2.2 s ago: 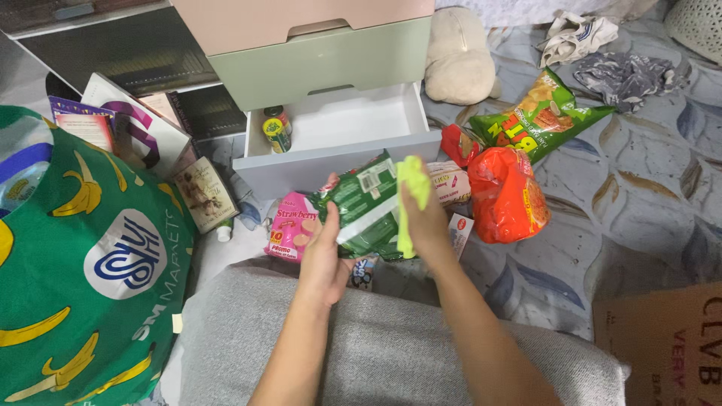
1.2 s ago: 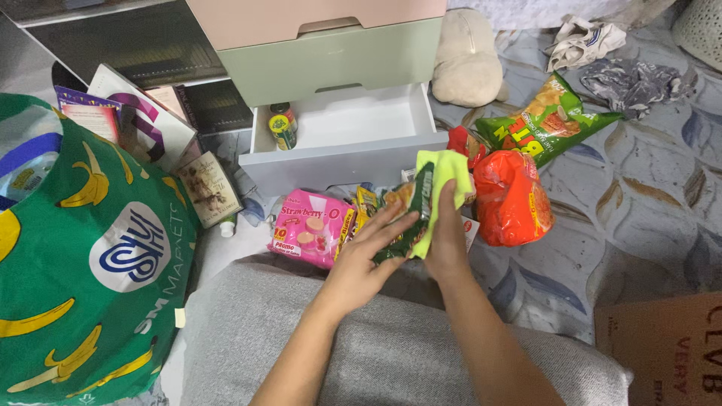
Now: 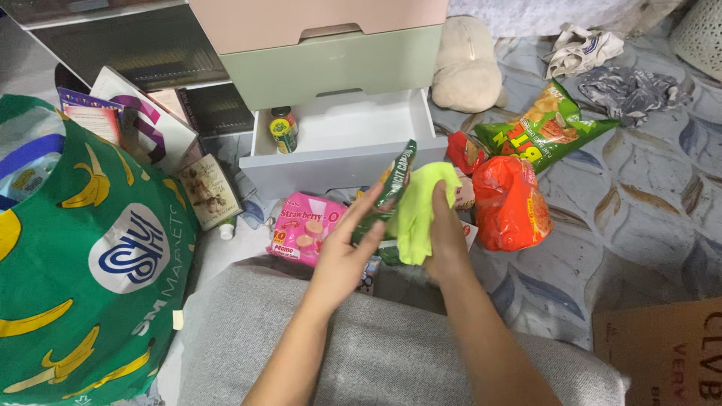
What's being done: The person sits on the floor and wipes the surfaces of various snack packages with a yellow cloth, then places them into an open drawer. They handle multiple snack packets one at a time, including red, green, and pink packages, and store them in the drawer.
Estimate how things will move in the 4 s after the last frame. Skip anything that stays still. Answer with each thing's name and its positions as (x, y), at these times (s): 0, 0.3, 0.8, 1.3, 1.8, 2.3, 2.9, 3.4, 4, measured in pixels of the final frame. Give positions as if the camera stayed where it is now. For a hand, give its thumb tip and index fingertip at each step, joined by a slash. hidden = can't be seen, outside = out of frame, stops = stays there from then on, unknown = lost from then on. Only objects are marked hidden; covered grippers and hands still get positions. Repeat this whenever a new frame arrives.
yellow cloth: (424, 208) (429, 214) (420, 207) (358, 222) (405, 209) (368, 220) (383, 206) (411, 195) (410, 199)
green pancit canton noodle packet: (386, 194) (389, 205) (354, 217) (360, 207) (371, 223) (364, 225) (357, 228) (362, 226) (378, 228)
left hand: (385, 226)/(381, 187) (376, 217)/(370, 186) (343, 217)/(331, 203) (358, 224)/(344, 195) (384, 239)/(370, 194) (363, 229)/(353, 197) (369, 233)/(360, 199) (359, 223)/(348, 196) (389, 235)/(384, 213)
right hand: (442, 186)/(413, 188) (419, 192)/(404, 194) (430, 193)/(425, 186) (365, 259)/(342, 215) (403, 214)/(406, 179) (374, 253)/(358, 224) (401, 236)/(374, 196) (429, 227)/(411, 184) (412, 221)/(399, 187)

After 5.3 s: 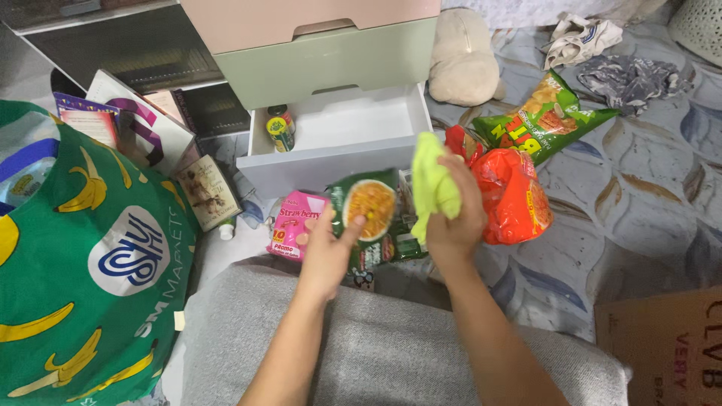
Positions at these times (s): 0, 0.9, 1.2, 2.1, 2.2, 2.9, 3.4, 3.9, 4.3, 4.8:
yellow cloth: (432, 185) (406, 194) (427, 197) (387, 213) (398, 208) (379, 197) (413, 194) (342, 218) (383, 192) (348, 219)
green pancit canton noodle packet: (365, 219) (371, 221) (374, 216) (345, 196) (346, 203) (362, 237) (368, 214) (330, 191) (345, 207) (315, 184)
left hand: (363, 216)/(355, 196) (367, 223)/(361, 191) (362, 215)/(348, 182) (355, 200)/(338, 165) (346, 196)/(328, 158) (352, 220)/(362, 199) (337, 206)/(349, 194) (302, 197)/(334, 189) (313, 194)/(334, 185) (290, 199)/(324, 191)
right hand: (447, 209)/(446, 164) (418, 208)/(408, 167) (421, 189)/(419, 181) (390, 202)/(392, 179) (404, 192)/(409, 172) (393, 226)/(364, 189) (422, 204)/(418, 162) (357, 250)/(324, 220) (397, 219)/(385, 174) (358, 244)/(339, 220)

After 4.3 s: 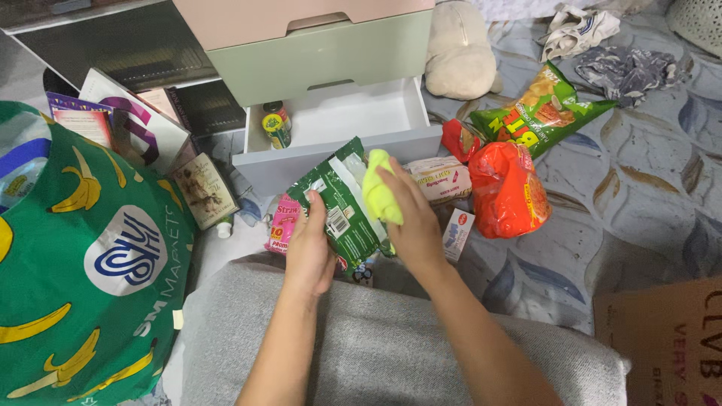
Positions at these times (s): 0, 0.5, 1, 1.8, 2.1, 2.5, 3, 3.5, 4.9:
yellow cloth: (381, 189) (346, 218) (357, 206) (339, 215) (365, 200) (399, 187) (397, 217) (405, 205) (423, 174)
green pancit canton noodle packet: (343, 205) (313, 182) (305, 198) (296, 197) (308, 202) (309, 199) (361, 193) (346, 195) (347, 146)
left hand: (311, 193)/(332, 183) (288, 198)/(322, 190) (272, 198)/(295, 182) (259, 200)/(288, 180) (268, 199)/(297, 180) (262, 196)/(291, 177) (345, 207)/(335, 172) (350, 218)/(330, 200) (357, 186)/(341, 160)
right hand: (396, 217)/(383, 171) (356, 242)/(336, 219) (375, 234)/(335, 208) (345, 253)/(316, 240) (378, 226)/(343, 207) (412, 207)/(404, 160) (387, 198)/(381, 184) (403, 194)/(398, 182) (430, 178)/(442, 147)

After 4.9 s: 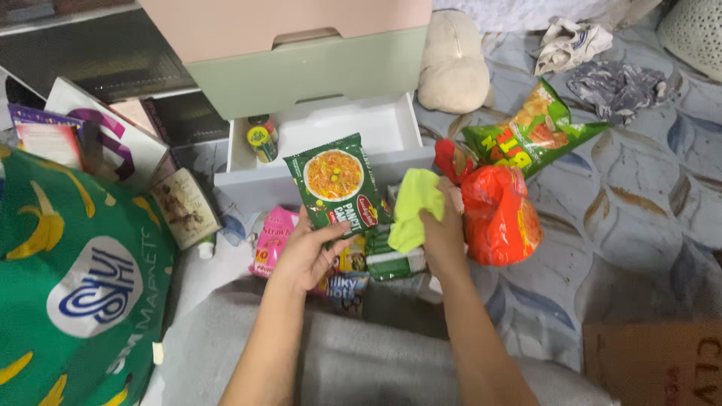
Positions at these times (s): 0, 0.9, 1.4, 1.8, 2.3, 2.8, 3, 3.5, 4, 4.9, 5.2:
yellow cloth: (414, 209) (442, 166) (450, 162) (450, 159) (452, 159) (453, 167) (457, 171) (440, 216) (442, 241) (358, 256) (397, 236)
green pancit canton noodle packet: (335, 187) (371, 133) (374, 109) (374, 111) (378, 112) (371, 113) stops
green pancit canton noodle packet: (391, 253) (391, 253) (391, 253) (391, 253) (391, 253) (391, 253) (391, 253) (391, 253) (406, 282) (354, 243) (361, 255)
left hand: (346, 226)/(329, 196) (358, 142)/(349, 134) (358, 115)/(347, 109) (362, 112)/(353, 108) (361, 104)/(347, 101) (365, 133)/(352, 126) (359, 128)/(353, 116) (402, 264)/(398, 245) (404, 287)/(405, 261) (329, 260)/(326, 238) (327, 262)/(334, 235)
right hand: (422, 213)/(434, 181) (448, 166)/(449, 153) (457, 160)/(460, 148) (456, 156)/(455, 146) (459, 155)/(457, 146) (460, 167)/(460, 154) (462, 168)/(461, 153) (450, 211)/(446, 199) (454, 237)/(447, 222) (384, 288)/(337, 257) (417, 263)/(396, 216)

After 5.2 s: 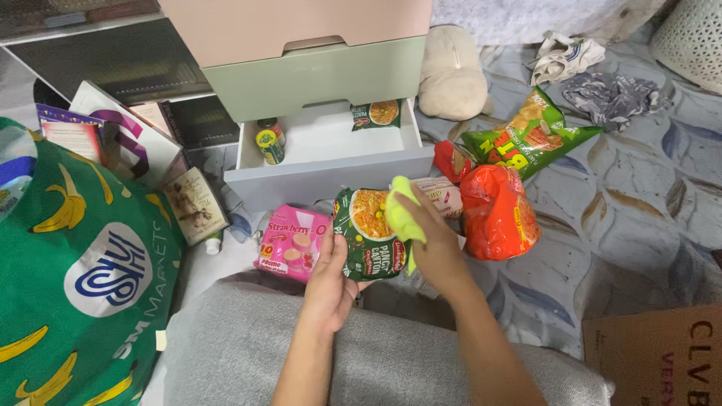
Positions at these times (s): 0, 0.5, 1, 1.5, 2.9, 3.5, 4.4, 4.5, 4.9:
yellow cloth: (403, 214) (360, 247) (383, 227) (414, 217) (398, 227) (379, 241) (393, 228) (357, 250) (352, 247)
green pancit canton noodle packet: (369, 233) (353, 231) (361, 244) (380, 253) (372, 258) (347, 253) (357, 252) (341, 244) (312, 237)
left hand: (338, 235)/(344, 214) (328, 241)/(332, 223) (369, 263)/(349, 220) (372, 276)/(378, 233) (382, 277)/(376, 234) (333, 237)/(327, 223) (321, 239)/(339, 230) (319, 241)/(344, 227) (272, 245)/(306, 214)
right hand: (421, 240)/(402, 194) (376, 280)/(340, 250) (396, 249)/(377, 202) (433, 240)/(418, 190) (415, 240)/(398, 198) (400, 262)/(367, 231) (408, 251)/(395, 199) (374, 270)/(357, 228) (375, 277)/(336, 247)

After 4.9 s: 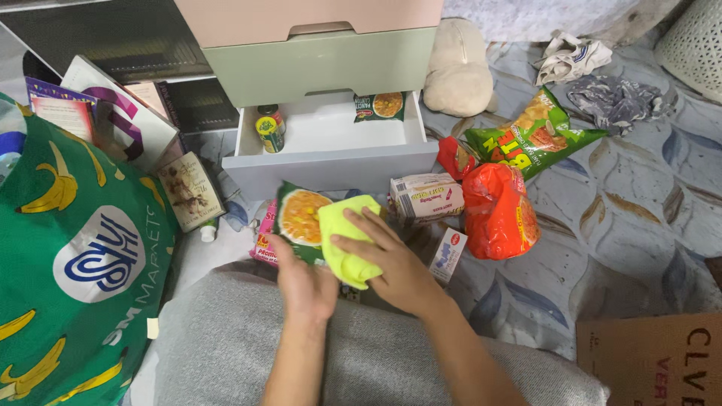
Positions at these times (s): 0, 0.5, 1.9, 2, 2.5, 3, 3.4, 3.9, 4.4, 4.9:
yellow cloth: (351, 239) (415, 212) (402, 229) (402, 228) (365, 234) (387, 216) (372, 214) (399, 225) (346, 240) (384, 210)
green pancit canton noodle packet: (310, 228) (294, 214) (339, 230) (340, 229) (337, 232) (346, 229) (339, 211) (321, 202) (356, 196) (361, 237)
left hand: (269, 234)/(305, 205) (238, 219)/(276, 192) (321, 228)/(325, 208) (330, 235)/(322, 211) (317, 222)/(329, 216) (334, 234)/(327, 213) (325, 227)/(330, 209) (298, 221)/(304, 196) (338, 244)/(345, 222) (342, 236)/(365, 228)
right hand: (373, 270)/(334, 238) (419, 206)/(434, 188) (400, 217)/(386, 212) (388, 226)/(383, 211) (368, 252)/(369, 212) (394, 243)/(398, 194) (374, 257)/(351, 210) (408, 212)/(411, 198) (355, 285)/(326, 246) (385, 240)/(381, 196)

